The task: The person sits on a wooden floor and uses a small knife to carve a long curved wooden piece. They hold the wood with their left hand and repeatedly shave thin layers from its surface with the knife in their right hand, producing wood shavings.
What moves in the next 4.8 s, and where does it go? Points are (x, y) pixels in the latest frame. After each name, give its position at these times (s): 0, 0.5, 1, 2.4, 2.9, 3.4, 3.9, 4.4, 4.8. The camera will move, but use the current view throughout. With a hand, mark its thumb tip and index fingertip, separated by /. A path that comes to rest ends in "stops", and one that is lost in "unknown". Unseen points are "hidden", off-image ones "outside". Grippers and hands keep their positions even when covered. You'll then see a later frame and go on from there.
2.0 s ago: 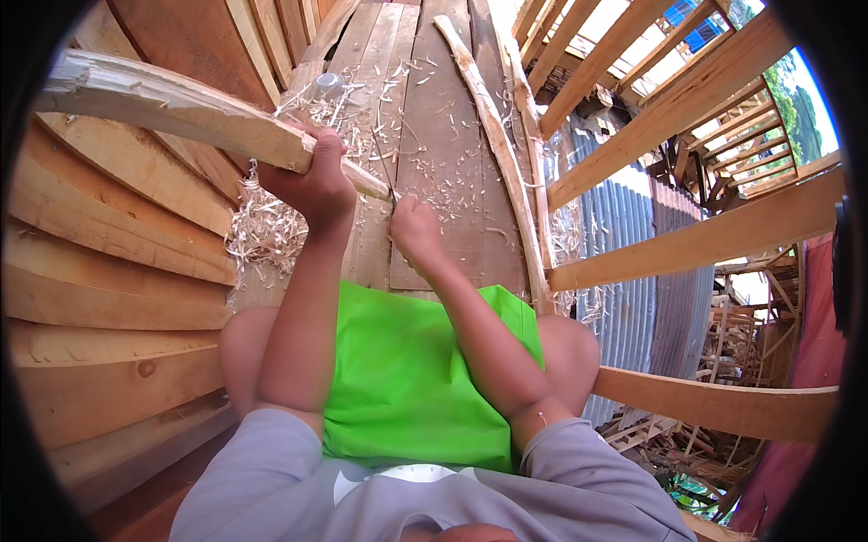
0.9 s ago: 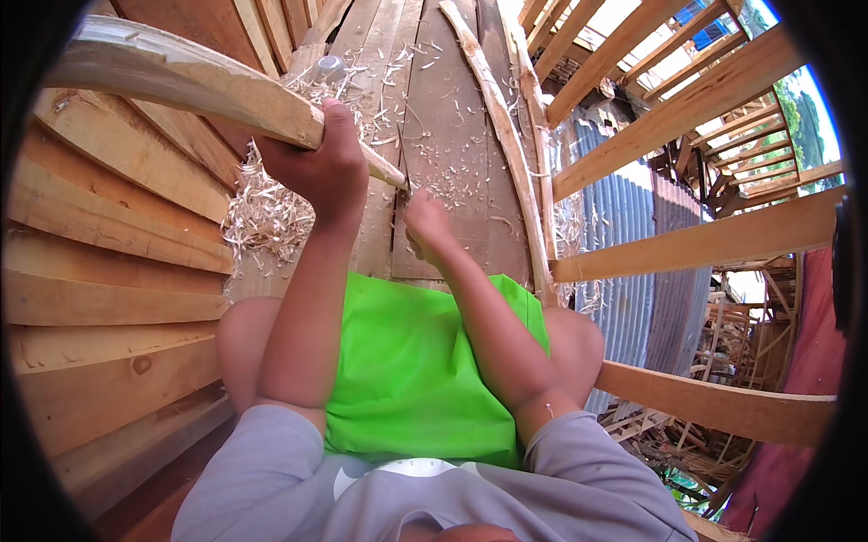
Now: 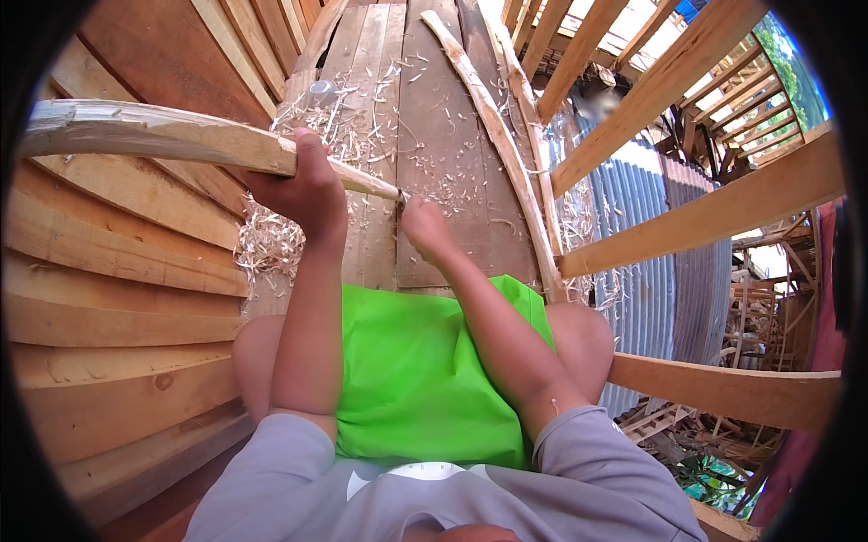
small knife: (401, 195) (388, 193) (377, 180) (383, 189) (392, 183) (407, 198) (376, 188) (391, 182) (394, 186)
left hand: (303, 129)/(283, 136) (310, 144)/(287, 140) (315, 146)/(288, 139) (314, 138)/(295, 140) (320, 142)/(307, 144) (316, 136)/(298, 137) (309, 143)/(296, 145) (317, 138)/(300, 140) (319, 145)/(301, 143)
right hand: (414, 193)/(410, 218) (405, 190)/(401, 212) (398, 190)/(394, 216) (403, 185)/(402, 217) (411, 189)/(407, 212) (416, 200)/(417, 228) (401, 195)/(405, 213) (411, 190)/(406, 213) (402, 178)/(396, 207)

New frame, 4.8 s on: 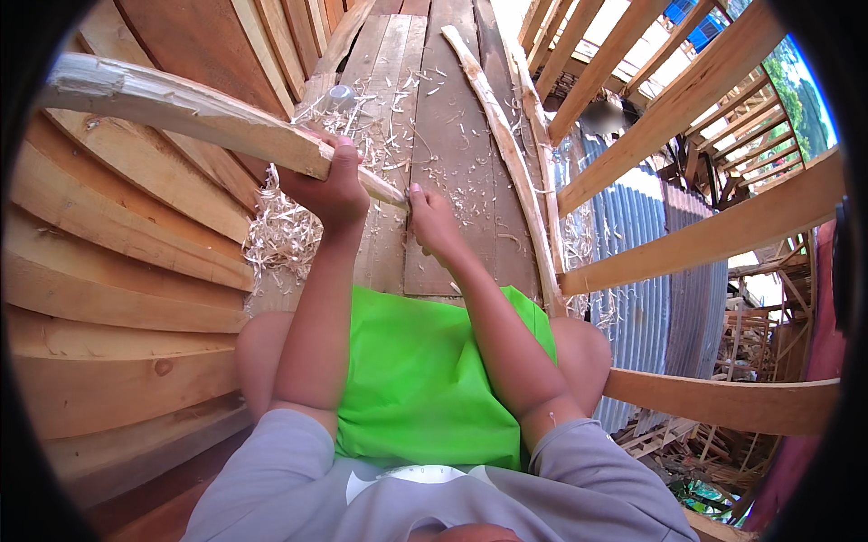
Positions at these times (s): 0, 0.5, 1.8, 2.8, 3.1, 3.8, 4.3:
left hand: (346, 146)/(329, 143) (350, 143)/(329, 139) (332, 135)/(313, 135) (332, 129)/(318, 131) (330, 129)/(317, 135) stops
right hand: (416, 187)/(407, 215) (410, 209)/(415, 235) (405, 214)/(408, 236) (408, 217)/(410, 240) (411, 218)/(412, 237) (416, 221)/(419, 247) (410, 209)/(410, 237)

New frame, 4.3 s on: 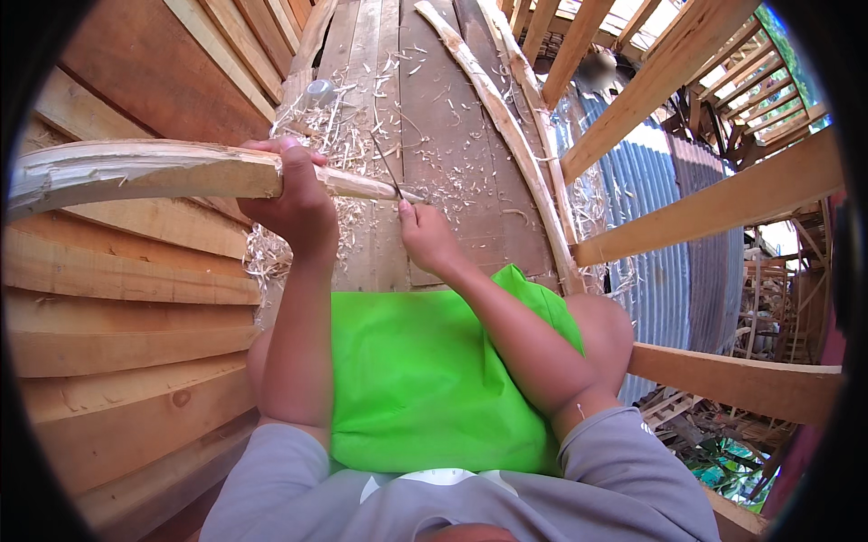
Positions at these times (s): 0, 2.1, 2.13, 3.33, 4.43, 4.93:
long curved wooden piece: (225, 171) (235, 155) (237, 154) (246, 144) (247, 143) (253, 144)
small knife: (395, 184) (420, 193) (427, 203) (407, 176) (395, 165) (413, 179)
left hand: (290, 139)/(287, 149) (293, 127)/(268, 142) (293, 125)/(266, 139) (303, 128)/(267, 133) (310, 128)/(259, 136) (312, 121)/(255, 130)
right hand: (402, 201)/(407, 229) (421, 205)/(419, 224) (424, 207)/(423, 227) (409, 190)/(408, 216) (402, 185)/(404, 212) (414, 190)/(416, 218)

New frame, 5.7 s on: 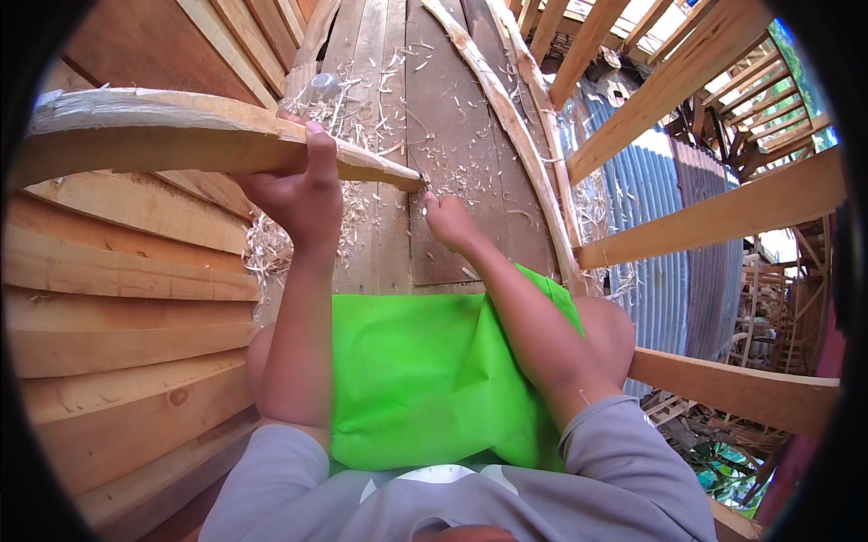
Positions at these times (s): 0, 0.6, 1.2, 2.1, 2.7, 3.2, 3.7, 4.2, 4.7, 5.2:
long curved wooden piece: (250, 138) (243, 149) (241, 157) (236, 164) (245, 149) (238, 149) (234, 154) (240, 149) (246, 139) (247, 140)
small knife: (425, 183) (379, 163) (412, 191) (382, 183) (394, 168) (395, 176) (411, 189) (372, 169) (408, 181) (418, 183)
left hand: (312, 122)/(274, 118) (320, 126)/(286, 125) (315, 143)/(269, 136) (311, 144)/(265, 139) (320, 133)/(293, 139) (318, 133)/(295, 138) (315, 132)/(290, 136) (313, 131)/(276, 135) (314, 123)/(277, 128) (313, 122)/(270, 130)
right hand: (424, 190)/(432, 217) (400, 186)/(410, 215) (413, 197)/(426, 225) (390, 191)/(405, 221) (402, 186)/(415, 219) (398, 185)/(413, 217) (414, 193)/(426, 220) (396, 178)/(405, 208) (409, 191)/(419, 212) (421, 193)/(431, 221)

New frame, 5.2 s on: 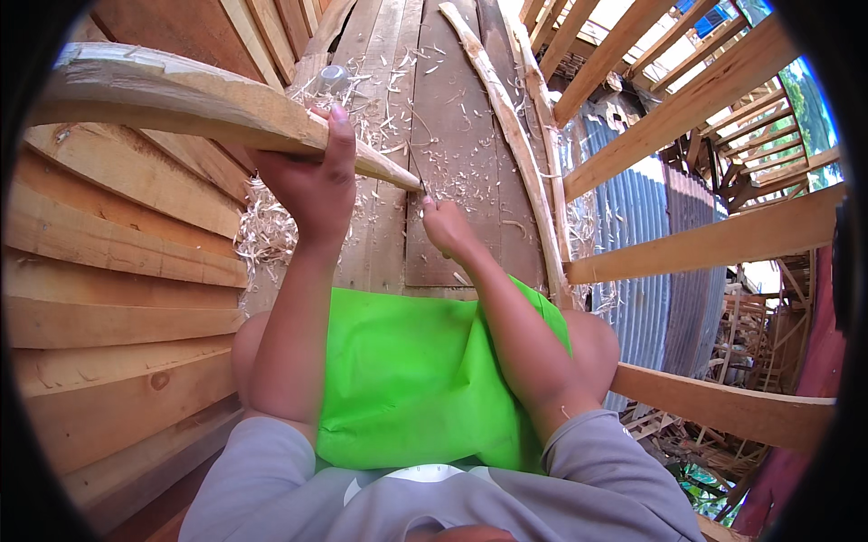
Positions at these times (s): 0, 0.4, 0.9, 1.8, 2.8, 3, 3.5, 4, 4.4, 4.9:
long curved wooden piece: (267, 117) (268, 130) (257, 144) (265, 137) (263, 121) stops
small knife: (422, 184) (403, 169) (389, 181) (401, 180) (404, 171) (404, 177) stops
left hand: (339, 108)/(293, 110) (341, 124)/(307, 117) (336, 138)/(291, 119) (341, 140)/(297, 118) (343, 126)/(307, 119) (341, 128)/(307, 127) (348, 131)/(303, 117) (347, 129)/(305, 113) stops
right hand: (424, 194)/(430, 223) (408, 191)/(416, 220) (398, 194)/(409, 225) (408, 195)/(418, 227) (409, 190)/(417, 218) (407, 189)/(413, 215) (410, 194)/(414, 219) (412, 190)/(415, 215) (412, 190)/(415, 217) (409, 194)/(409, 221)

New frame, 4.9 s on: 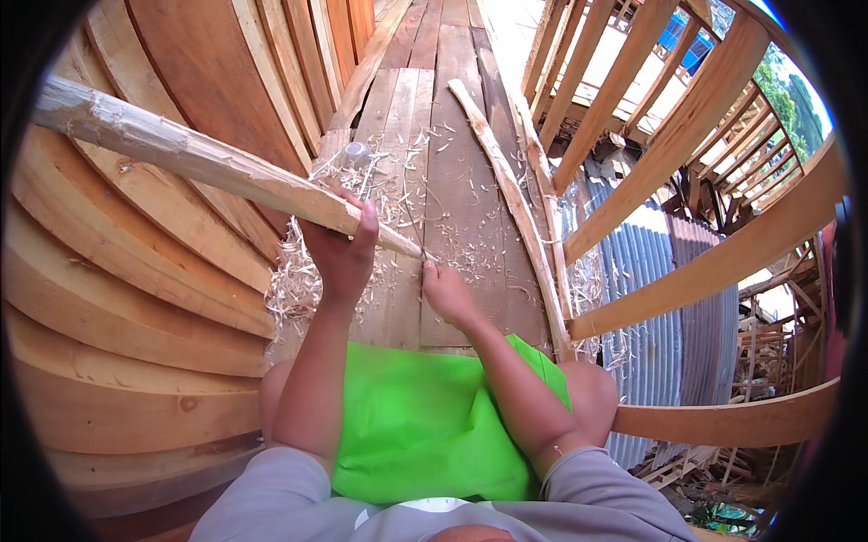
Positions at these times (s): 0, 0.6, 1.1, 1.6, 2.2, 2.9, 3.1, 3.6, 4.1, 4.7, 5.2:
left hand: (372, 206)/(340, 197) (369, 204)/(336, 198) (372, 203)/(336, 193) (372, 201)/(334, 194) (372, 214)/(339, 199) (357, 195)/(333, 194) (363, 198)/(346, 203) (361, 199)/(342, 197) (367, 197)/(354, 206) (355, 204)/(340, 204) (354, 197)/(341, 201)
right hand: (426, 264)/(425, 288) (421, 263)/(425, 289) (431, 262)/(440, 285) (432, 265)/(445, 290) (430, 272)/(439, 288) (424, 269)/(432, 293) (420, 269)/(428, 292) (421, 264)/(427, 287) (426, 266)/(432, 288) (422, 281)/(427, 303) (423, 279)/(432, 299)

